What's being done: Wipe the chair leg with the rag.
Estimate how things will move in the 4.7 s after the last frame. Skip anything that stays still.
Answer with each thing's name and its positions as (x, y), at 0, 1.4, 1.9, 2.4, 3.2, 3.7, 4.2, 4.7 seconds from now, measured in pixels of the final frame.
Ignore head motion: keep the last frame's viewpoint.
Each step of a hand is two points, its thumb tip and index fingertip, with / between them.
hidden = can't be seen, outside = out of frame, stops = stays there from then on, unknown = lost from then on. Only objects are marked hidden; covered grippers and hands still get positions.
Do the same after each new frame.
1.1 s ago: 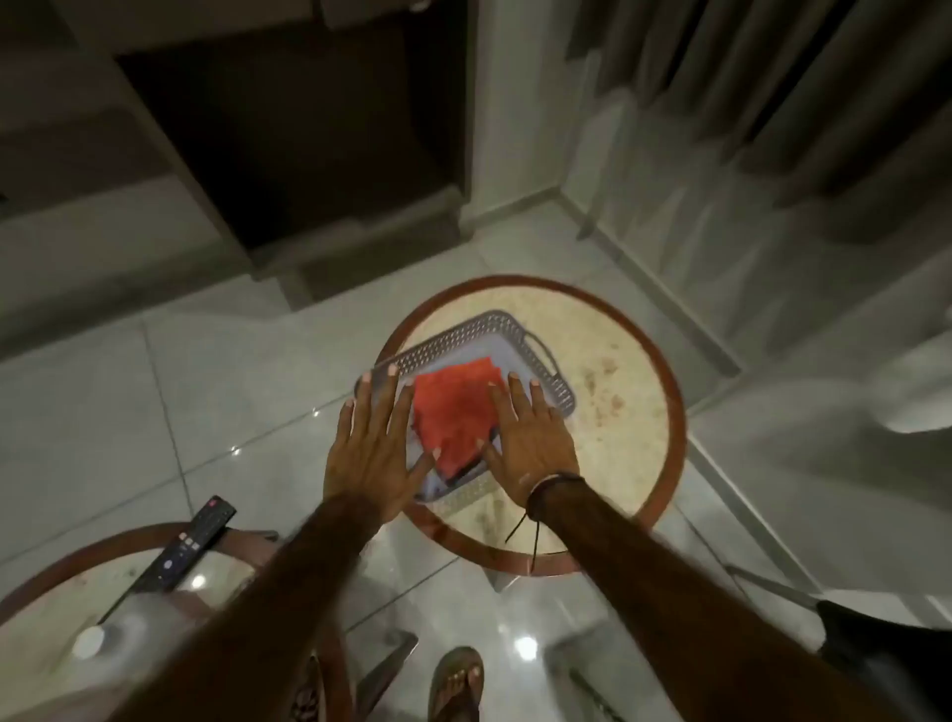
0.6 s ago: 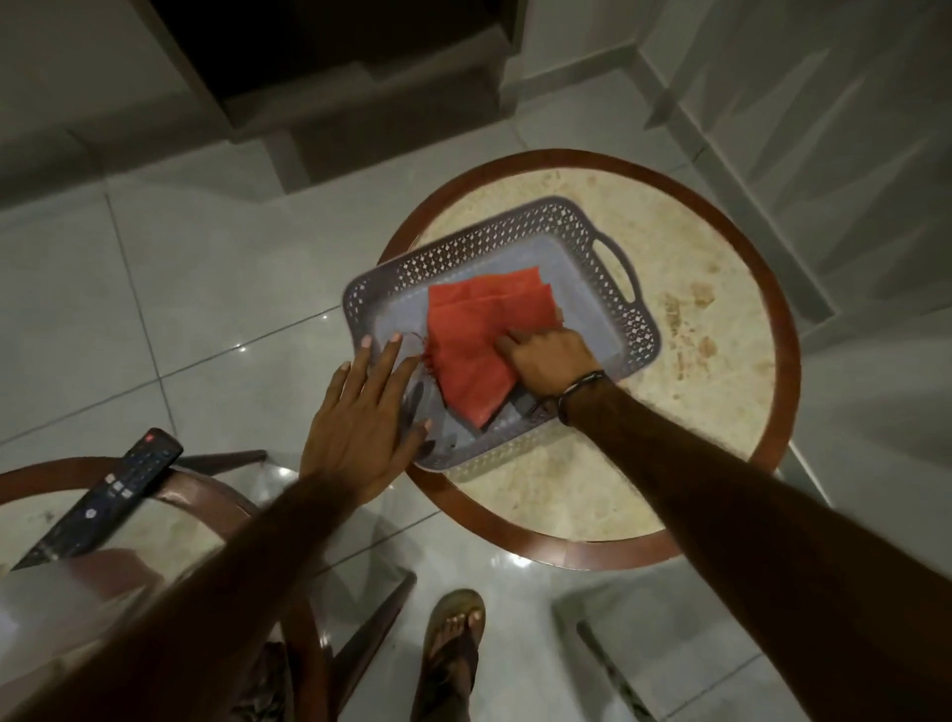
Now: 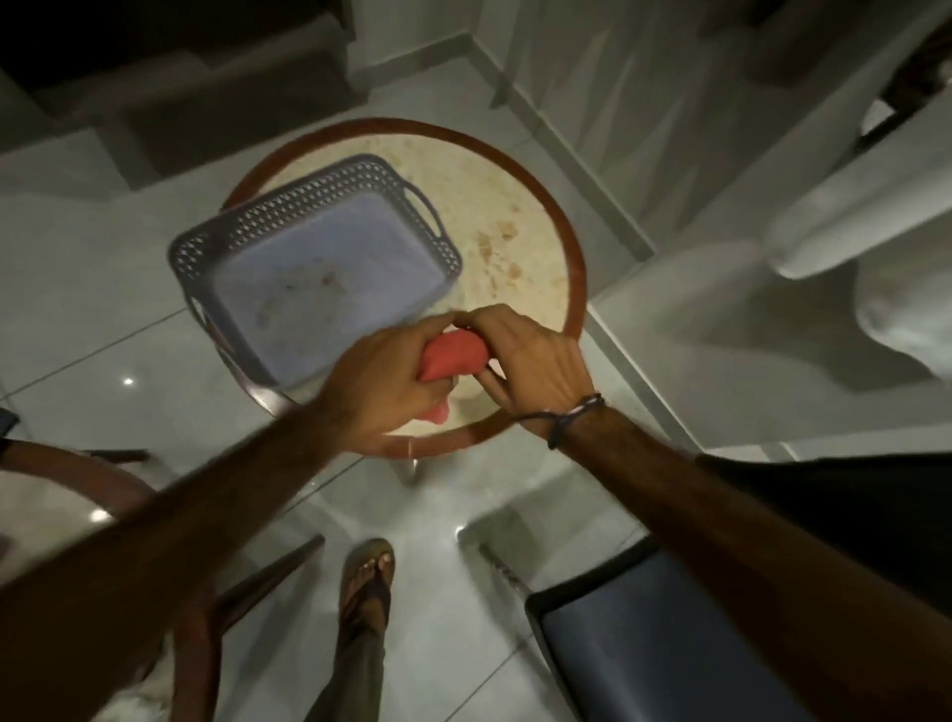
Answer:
red rag: (451, 362) (523, 592) (496, 569) (494, 564) (490, 564) (473, 589) (537, 493) (684, 453)
left hand: (452, 378)/(464, 324) (519, 613)/(521, 584) (499, 576)/(489, 561) (493, 571)/(488, 560) (496, 570)/(487, 551) (482, 604)/(472, 581) (536, 510)/(524, 497) (665, 456)/(666, 447)
right hand: (467, 355)/(456, 320) (571, 569)/(571, 557) (576, 569)/(570, 555) (577, 567)/(569, 554) (576, 565)/(573, 552) (571, 573)/(573, 556) (670, 511)/(669, 496) (671, 510)/(670, 496)

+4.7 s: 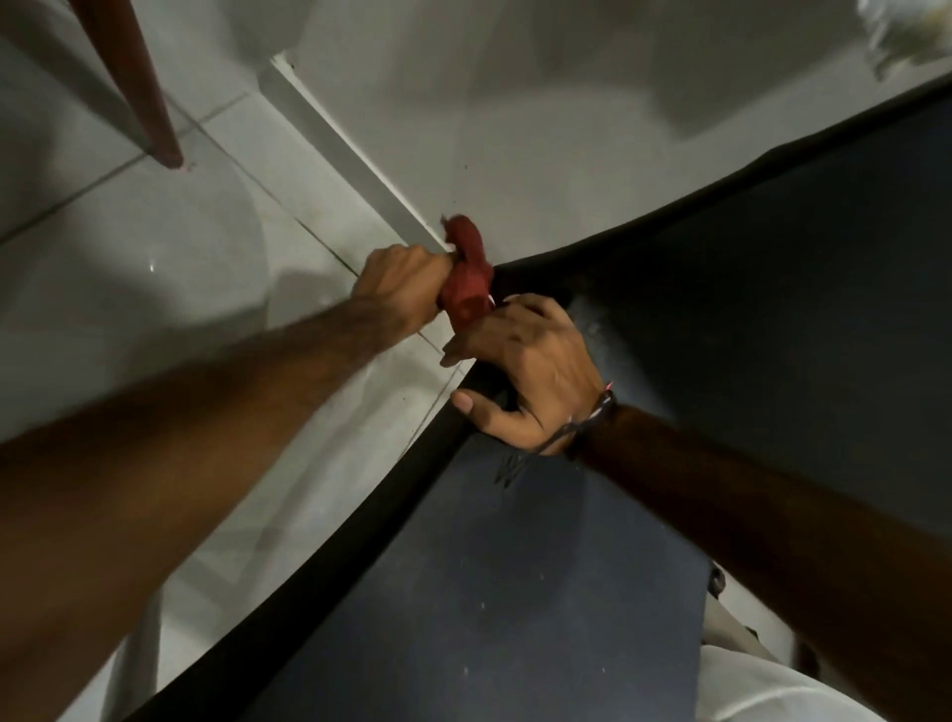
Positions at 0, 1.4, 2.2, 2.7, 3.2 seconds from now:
red rag: (467, 278) (433, 299) (452, 301) (416, 300) (465, 300)
left hand: (437, 294)/(437, 277) (437, 300)/(418, 295) (445, 280)/(445, 293) (413, 299)/(406, 306) (458, 298)/(447, 293)
right hand: (452, 386)/(451, 359) (453, 364)/(453, 333) (457, 351)/(452, 330) (458, 351)/(457, 333) (469, 375)/(459, 290)

